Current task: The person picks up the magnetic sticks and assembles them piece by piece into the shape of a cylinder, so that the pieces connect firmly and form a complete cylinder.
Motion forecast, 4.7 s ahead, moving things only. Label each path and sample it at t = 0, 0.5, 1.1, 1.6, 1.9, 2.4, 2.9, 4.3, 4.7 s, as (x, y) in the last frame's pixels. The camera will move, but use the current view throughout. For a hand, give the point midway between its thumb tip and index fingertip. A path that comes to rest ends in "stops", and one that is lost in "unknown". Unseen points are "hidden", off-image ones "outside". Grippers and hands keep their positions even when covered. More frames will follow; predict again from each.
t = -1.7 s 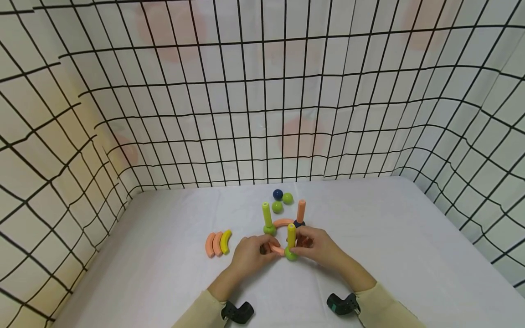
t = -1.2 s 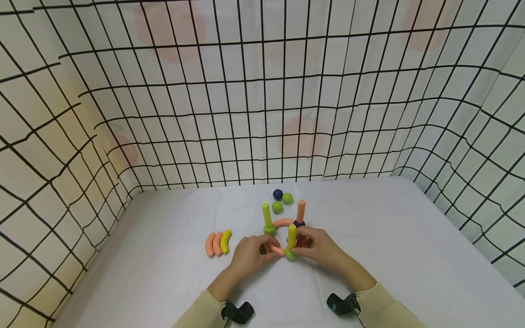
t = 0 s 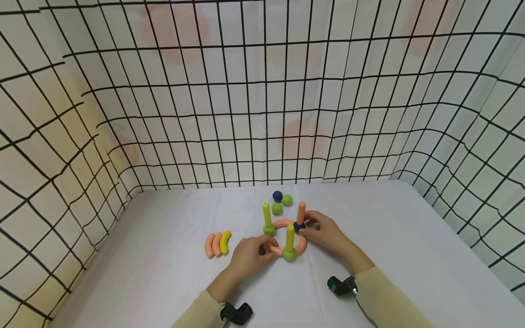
left hand: (281, 250) (279, 247) (274, 242) (273, 240) (272, 239) (270, 225) (276, 208) (279, 207) (276, 198)
right hand: (302, 223) (303, 227) (307, 239) (308, 243) stops

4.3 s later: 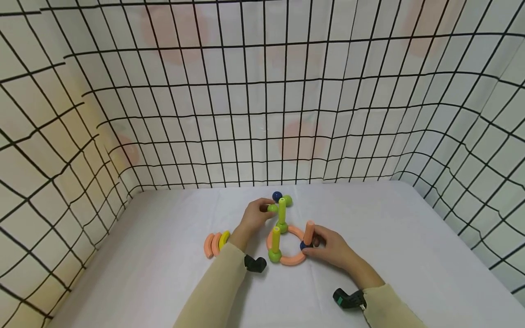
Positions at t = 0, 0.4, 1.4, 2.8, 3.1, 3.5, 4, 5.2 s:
green magnetic ball: (273, 209) (271, 202) (281, 191) (282, 194) stops
left hand: (278, 207) (276, 198) (286, 190) (287, 192) (287, 192) (285, 191) (274, 190) (283, 194)

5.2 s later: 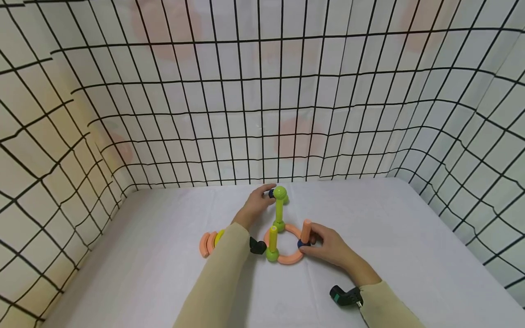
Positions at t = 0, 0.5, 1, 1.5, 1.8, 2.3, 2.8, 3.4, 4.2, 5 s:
dark blue magnetic ball: (272, 194) (271, 195) (269, 197) (260, 199) (259, 205) (261, 212) (265, 216) (268, 218) (272, 221) (272, 221)
left hand: (279, 191) (278, 194) (275, 196) (266, 197) (264, 202) (266, 210) (271, 214) (274, 216) (277, 220) (277, 219)
right hand: (305, 243) (304, 243) (305, 243) (305, 243) (306, 242) (314, 216) (289, 229) (276, 239) (274, 245) (273, 246)

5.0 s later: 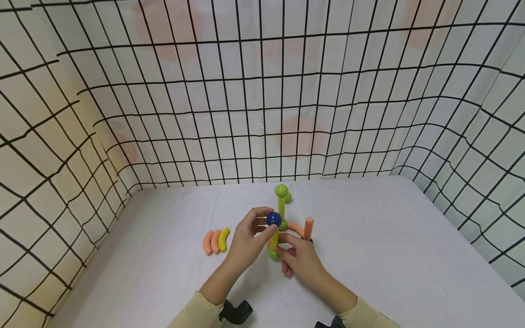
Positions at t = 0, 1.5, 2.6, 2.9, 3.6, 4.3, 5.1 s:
curved pink magnetic stick: (207, 242) hidden (207, 242) (207, 242) (202, 240) (211, 223) (243, 208)
left hand: (279, 217) (248, 206) (213, 230) (212, 233) (211, 233) (219, 215) (247, 200)

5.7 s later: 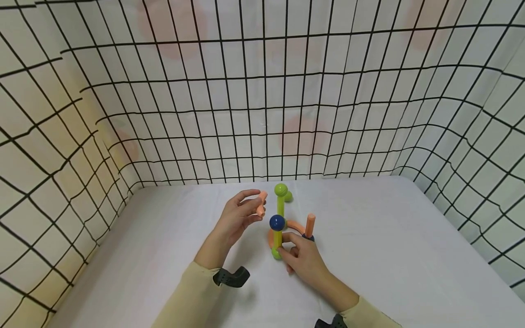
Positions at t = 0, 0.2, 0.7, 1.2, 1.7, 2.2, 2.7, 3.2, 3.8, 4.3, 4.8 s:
left hand: (265, 195) (269, 196) (272, 199) (273, 198) (273, 198) (272, 198) (273, 197) (273, 198) (269, 198) (257, 209) (268, 234)
right hand: (279, 244) (279, 244) (279, 244) (284, 239) (304, 200) (289, 180) (281, 188) (281, 191) (284, 189) (302, 197) (299, 216)

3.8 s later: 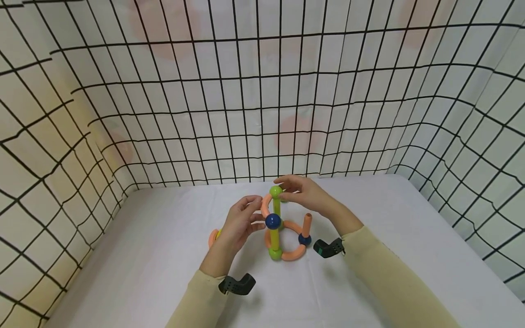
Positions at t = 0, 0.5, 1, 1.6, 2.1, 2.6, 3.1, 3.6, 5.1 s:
pink magnetic ring assembly with three upright sticks: (285, 238) (285, 238) (285, 238) (286, 238) (286, 237) (284, 233) (280, 231) (276, 228) (273, 231)
green magnetic ball: (276, 192) (276, 193) (276, 193) (275, 192) (276, 193) (279, 187) (285, 186) (290, 188) (290, 191)
dark blue magnetic ball: (272, 221) (272, 221) (272, 221) (273, 221) (273, 221) (266, 212) (260, 205) (258, 197) (256, 195)
curved pink magnetic stick: (265, 205) (265, 205) (265, 205) (265, 204) (265, 204) (264, 197) (268, 190) (272, 186) (272, 186)
left hand: (266, 198) (253, 210) (265, 234) (276, 246) (279, 250) (274, 241) (267, 231) (262, 224) (260, 223)
right hand: (280, 189) (298, 197) (295, 216) (293, 221) (293, 221) (293, 220) (297, 223) (296, 228) (297, 196)

